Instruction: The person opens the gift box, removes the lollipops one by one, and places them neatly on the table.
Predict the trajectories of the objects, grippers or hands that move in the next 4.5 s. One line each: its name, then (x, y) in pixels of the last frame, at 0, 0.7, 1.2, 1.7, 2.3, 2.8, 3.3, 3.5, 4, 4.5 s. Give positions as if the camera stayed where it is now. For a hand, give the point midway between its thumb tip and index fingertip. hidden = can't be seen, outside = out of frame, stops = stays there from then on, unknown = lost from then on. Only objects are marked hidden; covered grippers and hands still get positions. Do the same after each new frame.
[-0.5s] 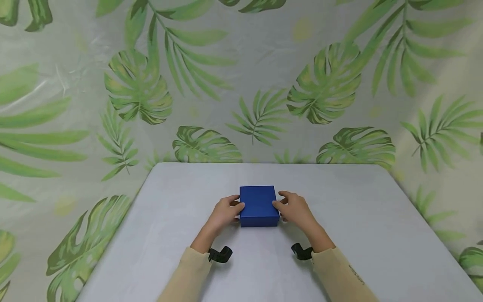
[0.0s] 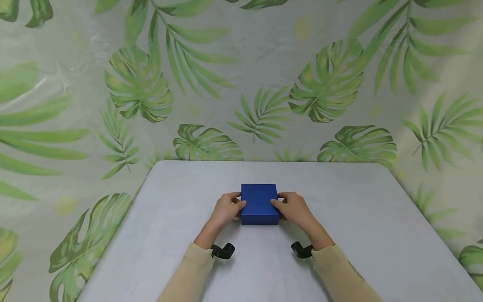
blue gift box lid: (260, 200) (259, 200) (260, 197) (260, 195) (258, 190) (256, 186) (253, 180) (252, 179) (243, 181) (226, 185)
left hand: (247, 196) (246, 196) (245, 193) (244, 189) (243, 183) (240, 178) (236, 174) (232, 173) (228, 180) (210, 184)
right hand: (277, 197) (277, 196) (277, 194) (277, 190) (278, 186) (276, 182) (273, 179) (270, 181) (268, 186) (250, 186)

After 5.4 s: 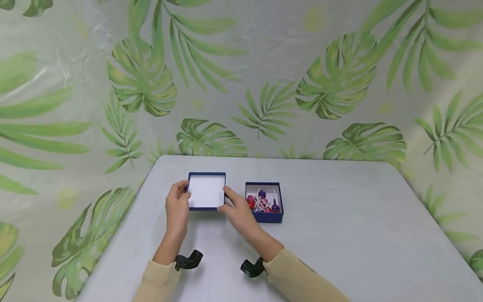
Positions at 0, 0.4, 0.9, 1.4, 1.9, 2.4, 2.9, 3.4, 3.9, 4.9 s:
blue gift box lid: (206, 191) (202, 198) (200, 203) stops
left hand: (193, 186) (189, 190) (189, 194) (185, 193) (188, 185) (207, 182) (237, 189) (248, 198) stops
right hand: (224, 195) (217, 202) (216, 204) (217, 202) (215, 199) (230, 190) (251, 182) (260, 185) (260, 189) (258, 196)

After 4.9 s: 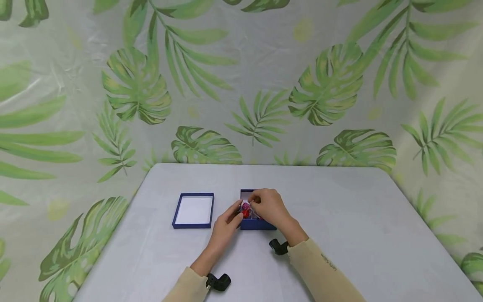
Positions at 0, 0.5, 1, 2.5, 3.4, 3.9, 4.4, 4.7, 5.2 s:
red lollipop: (246, 214) (247, 211) (249, 204) (280, 188) (282, 198) stops
right hand: (253, 202) (254, 201) (257, 194) (291, 180) (296, 194) (295, 197) (294, 199) (296, 196) (294, 193)

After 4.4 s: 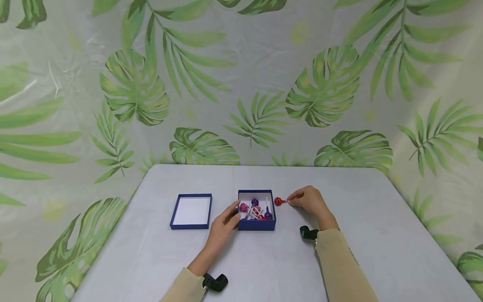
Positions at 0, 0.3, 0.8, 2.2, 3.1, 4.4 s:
right hand: (292, 200) (293, 198) (291, 194) (258, 204) (259, 208) (269, 210)

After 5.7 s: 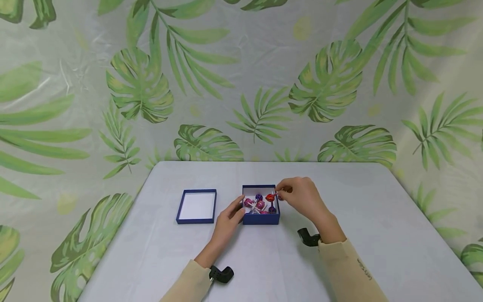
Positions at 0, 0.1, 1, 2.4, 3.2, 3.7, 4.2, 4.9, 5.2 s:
red lollipop: (270, 198) (271, 197) (279, 193) (283, 205) stops
right hand: (280, 191) (281, 190) (289, 187) (294, 197) (298, 202) stops

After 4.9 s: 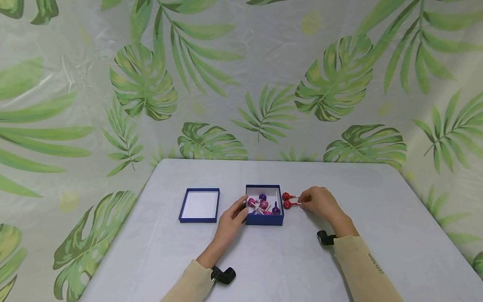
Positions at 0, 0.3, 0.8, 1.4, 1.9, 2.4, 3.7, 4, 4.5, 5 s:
right hand: (302, 203) (303, 203) (305, 195) (291, 193) (274, 196) (262, 202) (258, 205) (259, 200) (266, 192) (274, 189)

